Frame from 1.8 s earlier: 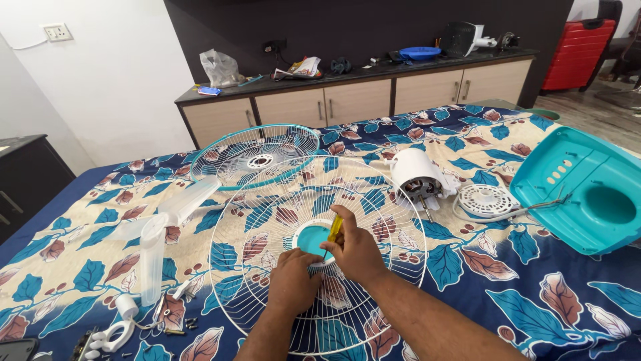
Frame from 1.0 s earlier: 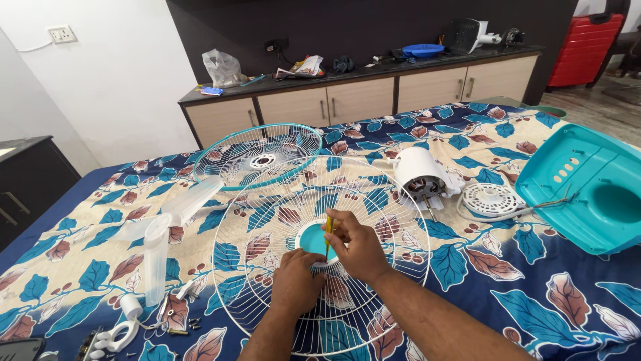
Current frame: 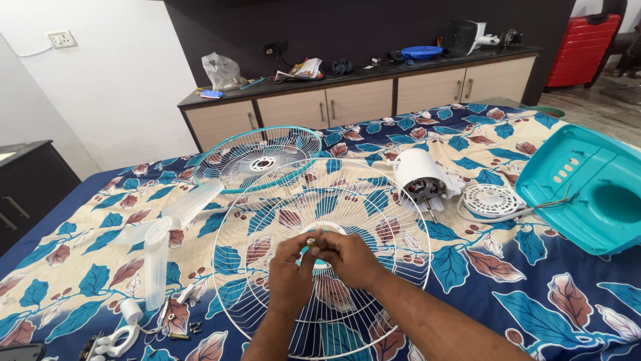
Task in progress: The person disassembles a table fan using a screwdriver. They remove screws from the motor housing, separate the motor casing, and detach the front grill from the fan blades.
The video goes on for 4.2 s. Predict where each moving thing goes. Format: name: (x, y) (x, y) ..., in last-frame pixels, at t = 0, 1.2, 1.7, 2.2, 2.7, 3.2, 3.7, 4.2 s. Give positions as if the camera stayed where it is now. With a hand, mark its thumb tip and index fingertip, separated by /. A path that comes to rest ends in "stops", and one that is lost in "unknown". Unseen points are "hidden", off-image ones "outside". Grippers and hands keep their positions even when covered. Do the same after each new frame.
left hand: (317, 248)/(316, 233) (325, 256)/(312, 249) (326, 254)/(309, 252) (324, 255)/(311, 250) (318, 253)/(313, 232) (315, 253)/(314, 238) (320, 254)/(317, 240) (318, 252)/(311, 241)
right hand: (316, 254)/(313, 247) (314, 260)/(318, 259) (315, 266)/(320, 263) (314, 263)/(317, 261) (317, 259)/(315, 259) (315, 260)/(313, 257) (314, 262)/(317, 257) (315, 261)/(319, 257)

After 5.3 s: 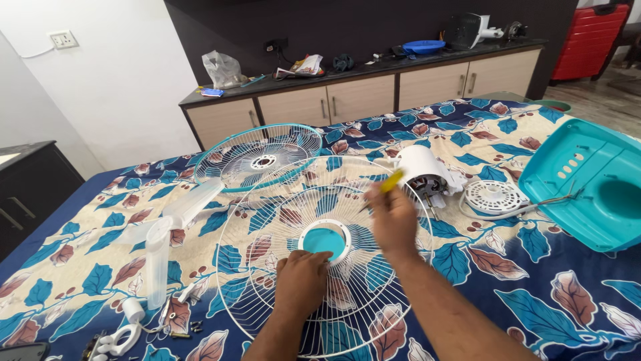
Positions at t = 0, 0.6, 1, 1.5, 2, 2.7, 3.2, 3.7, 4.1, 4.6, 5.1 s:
yellow-handled screwdriver: (387, 187) (436, 209) (436, 210) (437, 211) (438, 213) (454, 210) (474, 213) (457, 210) (440, 212) (434, 213) (432, 212)
white wire fan grill: (324, 246) (316, 243) (318, 243) (318, 246) (319, 246) (326, 220) (342, 191) (327, 223) (316, 241) (308, 246) (309, 244)
round teal grill cap: (324, 242) (324, 242) (324, 242) (324, 242) (324, 242) (324, 242) (309, 245) (194, 237) (161, 266) (159, 260) (121, 286)
left hand: (327, 268)/(329, 257) (317, 264)/(318, 264) (319, 259)/(315, 259) (318, 282)/(312, 279) (312, 277)/(312, 279) (245, 281)/(240, 267) (301, 272)/(303, 264) (185, 260)/(185, 261) (150, 291)/(148, 290) (162, 283)/(163, 281) (143, 292)/(140, 278)
right hand: (373, 190)/(370, 191) (412, 216)/(420, 220) (414, 227)/(422, 225) (414, 225)/(423, 223) (414, 226)/(425, 223) (428, 222)/(433, 217) (443, 220)/(450, 217) (432, 222)/(433, 215) (414, 222)/(427, 224) (403, 223)/(422, 224) (404, 224)/(421, 225)

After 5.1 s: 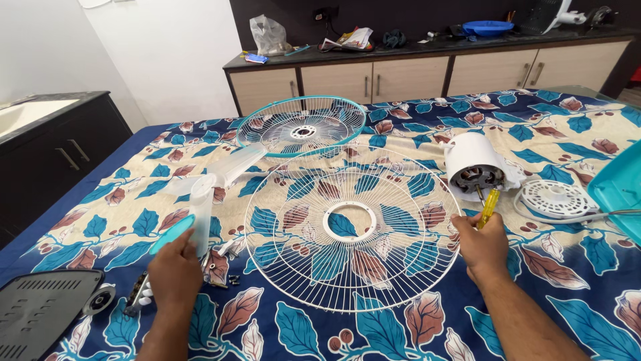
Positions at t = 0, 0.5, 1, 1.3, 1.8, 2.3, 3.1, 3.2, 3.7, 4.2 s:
yellow-handled screwdriver: (488, 210) (485, 210) (486, 212) (488, 211) (483, 215) (489, 215) (467, 211) (466, 210) (445, 213) (439, 224)
white wire fan grill: (351, 224) (349, 224) (350, 225) (348, 225) (350, 226) (352, 225) (332, 202) (334, 192) (317, 132) (301, 120)
left hand: (192, 243)/(191, 230) (221, 272)/(222, 261) (220, 270)/(220, 257) (220, 267)/(211, 251) (280, 263)/(259, 259) (286, 264)/(268, 246) (258, 249)/(253, 240) (271, 252)/(258, 234) (290, 176)/(270, 166) (286, 136)/(277, 152)
right hand: (454, 217)/(472, 221) (451, 216)/(470, 220) (456, 217)/(472, 222) (464, 212)/(471, 223) (460, 217)/(467, 230) (461, 218)/(473, 225) (446, 217)/(451, 218) (447, 215)/(449, 218) (423, 221)/(434, 224) (416, 229)/(429, 235)

